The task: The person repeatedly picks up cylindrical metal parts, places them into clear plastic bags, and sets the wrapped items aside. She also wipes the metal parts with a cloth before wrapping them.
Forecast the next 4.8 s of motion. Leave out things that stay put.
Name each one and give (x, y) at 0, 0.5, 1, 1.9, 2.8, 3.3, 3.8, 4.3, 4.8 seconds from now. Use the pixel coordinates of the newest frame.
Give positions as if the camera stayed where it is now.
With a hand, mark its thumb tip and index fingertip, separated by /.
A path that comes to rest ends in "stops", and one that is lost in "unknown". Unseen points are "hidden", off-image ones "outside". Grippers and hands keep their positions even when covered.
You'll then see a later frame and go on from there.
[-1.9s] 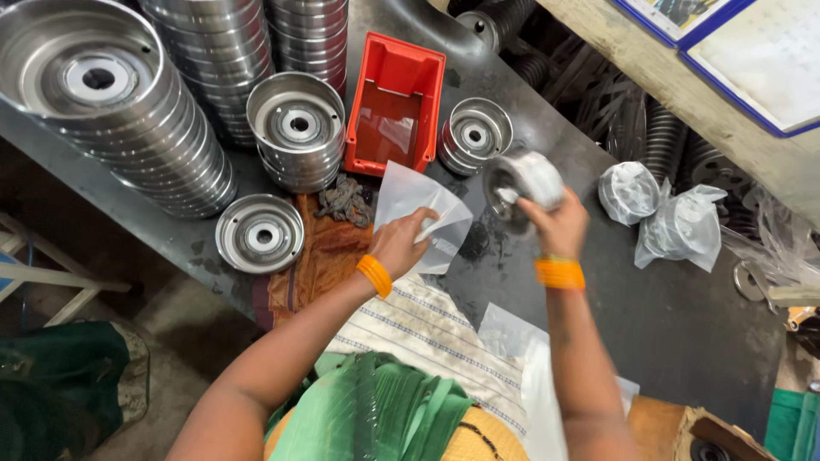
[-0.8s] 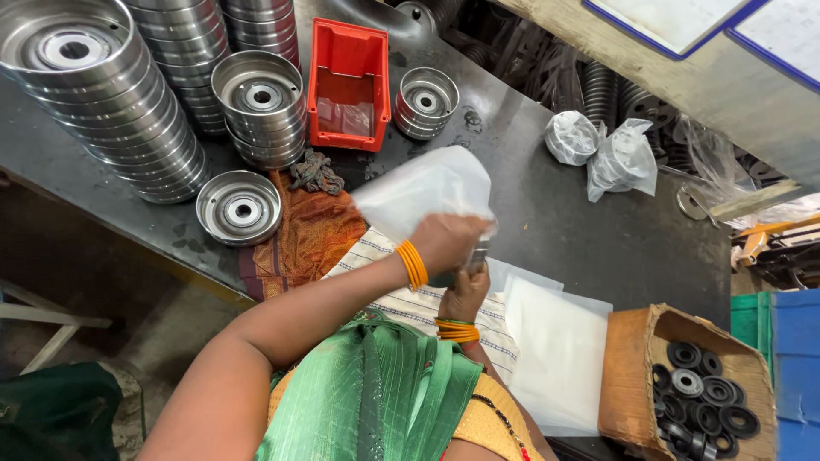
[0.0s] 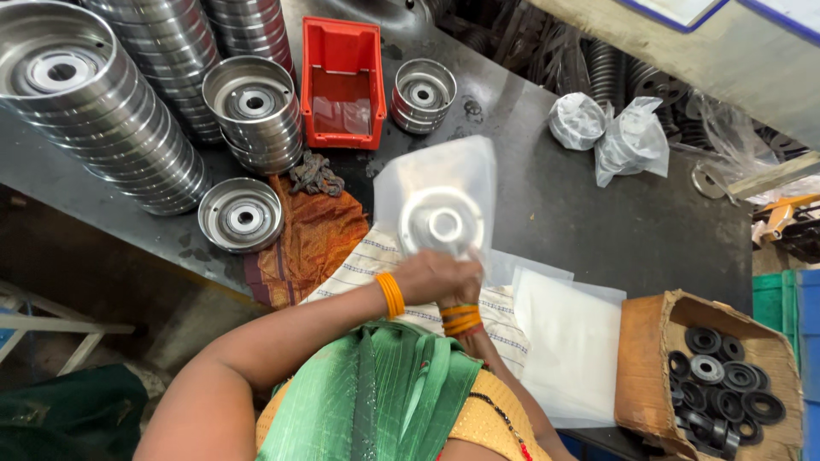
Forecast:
cylindrical steel pulley: (443, 225) (443, 211) (438, 235) (425, 235) (413, 233) (414, 227) (422, 231) (425, 230) (438, 253)
clear plastic bag: (438, 202) (452, 211) (441, 230) (428, 242) (418, 236) (425, 223) (430, 221) (428, 237) (438, 255)
black plastic ring cap: hidden hidden hidden hidden (414, 229) (419, 229) (423, 230) (428, 230) (432, 264)
left hand: (472, 285)/(481, 276) (414, 195)/(420, 205) (421, 276)/(437, 261) (393, 214)/(404, 219) (418, 249)/(414, 211) (402, 223)/(397, 202) (438, 228)/(429, 215) (426, 246)/(403, 200) (400, 272)/(397, 232)
right hand: (470, 257)/(461, 250) (481, 226)/(482, 224) (438, 255)/(443, 243) (659, 348)/(686, 337) (421, 216)/(421, 213) (390, 219)/(385, 207) (390, 270)/(377, 224) (428, 210)/(431, 203) (445, 251)/(455, 243)

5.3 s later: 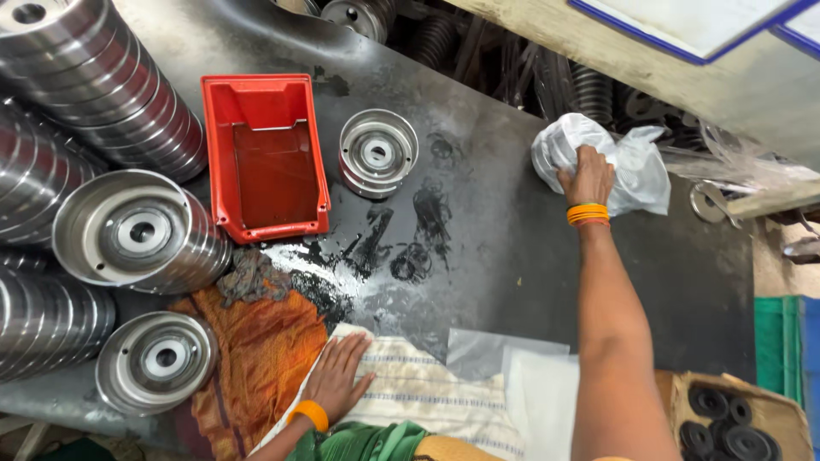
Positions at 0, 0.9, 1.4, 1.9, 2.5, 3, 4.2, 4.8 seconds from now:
cylindrical steel pulley: (378, 147) (378, 147) (378, 147) (378, 147) (378, 147) (375, 171) (438, 363) (413, 336)
clear plastic bag: (575, 147) (576, 164) stops
clear plastic bag: hidden (565, 431) (553, 390) (386, 401) (342, 328) (267, 305) (409, 332) (408, 307)
left hand: (372, 375)/(366, 339) (370, 366)/(366, 338) (453, 414)/(460, 379) (410, 397)/(405, 373) (335, 321)/(322, 306) (261, 351)/(265, 310) (415, 356)/(428, 333) (447, 399)/(469, 386)
right hand: (560, 173)/(578, 158) (524, 395)/(532, 396) (509, 404)/(514, 403) (461, 383)/(476, 360) (432, 279)/(420, 270) (384, 205)/(388, 192) (460, 396)/(456, 367) (439, 375)/(440, 351)

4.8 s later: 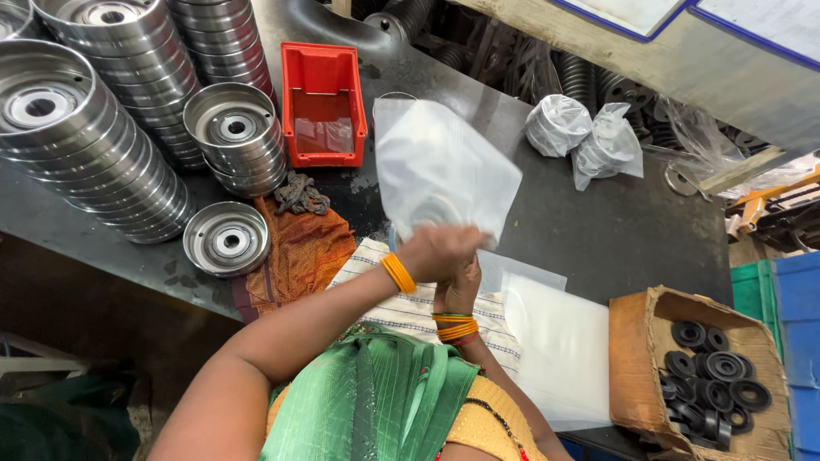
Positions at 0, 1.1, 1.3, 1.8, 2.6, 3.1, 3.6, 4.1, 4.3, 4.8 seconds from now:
clear plastic bag: (442, 173) (424, 216) (440, 214) (448, 208) (446, 227) (447, 222) (435, 226) (429, 226) stops
black plastic ring cap: hidden hidden hidden hidden hidden hidden hidden hidden (670, 287) (434, 218)
left hand: (468, 249)/(486, 236) (458, 257)/(460, 253) (459, 281)/(467, 272) (406, 188)/(407, 199) (430, 273)/(433, 267) (422, 206)/(429, 207) (405, 226)/(398, 202) (424, 249)/(420, 212) (423, 251)/(419, 214) (431, 232)/(429, 205)
right hand: (459, 255)/(459, 242) (455, 257)/(455, 252) (476, 260)/(465, 250) (475, 224)/(482, 219) (653, 269)/(669, 259) (655, 374)/(699, 362) (659, 350)/(652, 336) (673, 354)/(698, 346) (651, 278)/(687, 278) (430, 233)/(434, 208)

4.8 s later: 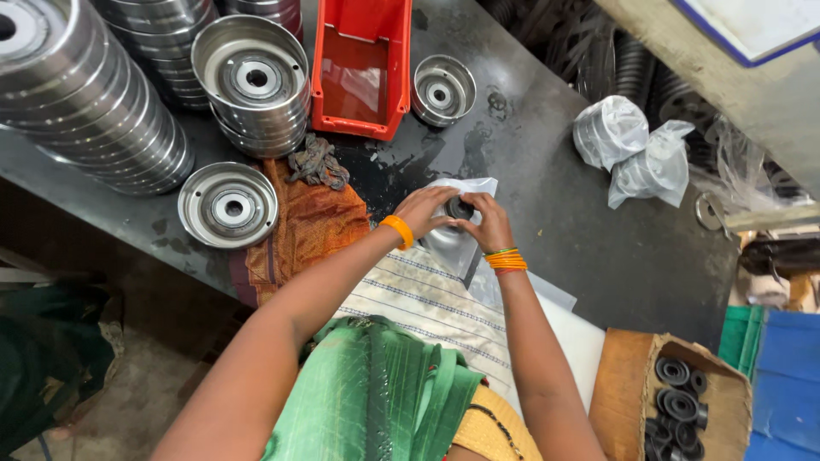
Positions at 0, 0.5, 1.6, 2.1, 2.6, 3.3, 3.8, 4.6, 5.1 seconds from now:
cylindrical steel pulley: (450, 218) (454, 202) (465, 216) (513, 221) (651, 109) (640, 106) stops
clear plastic bag: (455, 224) (462, 208) (467, 225) (513, 229) (655, 108) (640, 107) stops
clear plastic bag: hidden hidden hidden hidden hidden (560, 352) (571, 335) (587, 314) (475, 248)
black plastic ring cap: (460, 207) hidden (469, 217) (493, 235) hidden hidden hidden hidden hidden
left hand: (453, 222)/(456, 190) (444, 206)/(442, 181) (453, 257)/(428, 199) (434, 262)/(432, 218) (433, 274)/(431, 239) (437, 266)/(436, 239) (436, 263)/(440, 237) (466, 292)/(469, 283) (453, 246)/(429, 241)
right hand: (452, 224)/(463, 197) (441, 184)/(444, 159) (479, 201)/(487, 192) (507, 231)/(519, 221) (614, 131)/(636, 114) (508, 335)/(527, 329) (589, 318)/(591, 319) (577, 305)/(576, 311) (498, 252)/(494, 253)

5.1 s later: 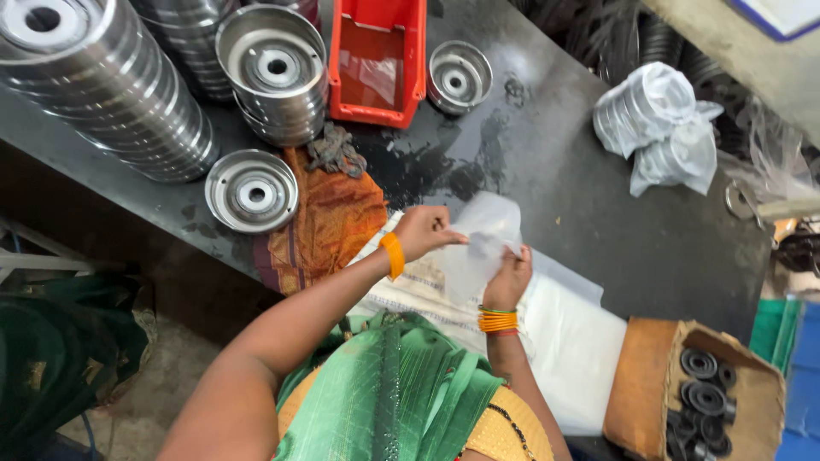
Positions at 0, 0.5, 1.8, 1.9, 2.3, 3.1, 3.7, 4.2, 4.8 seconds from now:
cylindrical steel pulley: (459, 76) (432, 73) (481, 235) (458, 229) (479, 242) (478, 248) (457, 246) (456, 259) (442, 254)
clear plastic bag: (483, 243) (347, 186) (453, 209) (457, 231) (481, 246) (481, 239) (464, 248) (464, 262) (451, 255)
black plastic ring cap: hidden hidden hidden hidden hidden hidden hidden (566, 277) (441, 254)
left hand: (462, 242)/(437, 237) (330, 202)/(323, 184) (498, 272)/(516, 254) (506, 283)/(516, 268) (443, 214)/(445, 207) (453, 284)/(458, 281) (418, 220)/(425, 220) (428, 250)/(431, 228) (438, 272)/(438, 238)
right hand: (508, 248)/(503, 249) (425, 115)/(435, 93) (499, 264)/(494, 252) (490, 255)/(501, 249) (515, 250)/(519, 251) (717, 338)/(744, 343) (670, 403)/(694, 408) (580, 275)/(574, 267) (440, 240)/(448, 227)

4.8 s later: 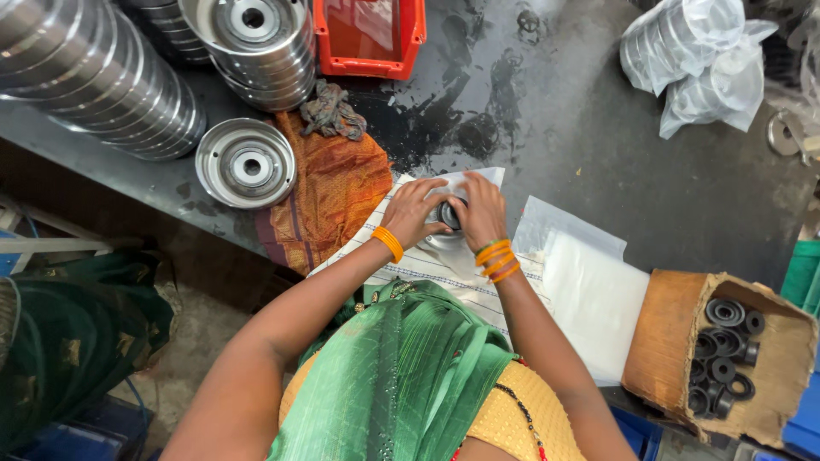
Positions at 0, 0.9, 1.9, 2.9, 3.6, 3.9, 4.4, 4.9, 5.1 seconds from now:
cylindrical steel pulley: (447, 214) (467, 181) (460, 237) (778, 44) (746, 78) stops
clear plastic bag: (456, 215) (482, 175) (459, 235) (773, 47) (745, 82) stops
clear plastic bag: (561, 230) (561, 230) (561, 230) (561, 230) (574, 251) (550, 239) (449, 214) (410, 170) (397, 173)
black plastic ring cap: (450, 213) hidden (441, 263) hidden hidden hidden hidden hidden hidden
left hand: (447, 230)/(447, 195) (488, 229)/(481, 217) (406, 245)/(417, 197) (422, 241)/(415, 204) (464, 234)/(460, 228) (490, 222)/(478, 190) (461, 231)/(438, 219) (381, 176)/(364, 180) (383, 180)/(375, 163)
right hand: (449, 198)/(457, 183) (416, 225)/(415, 206) (454, 249)/(469, 224) (694, 112)/(732, 92) (579, 276)/(581, 279) (549, 257)/(556, 260) (493, 248)/(503, 239) (463, 182)/(467, 188) (402, 115)/(410, 108)

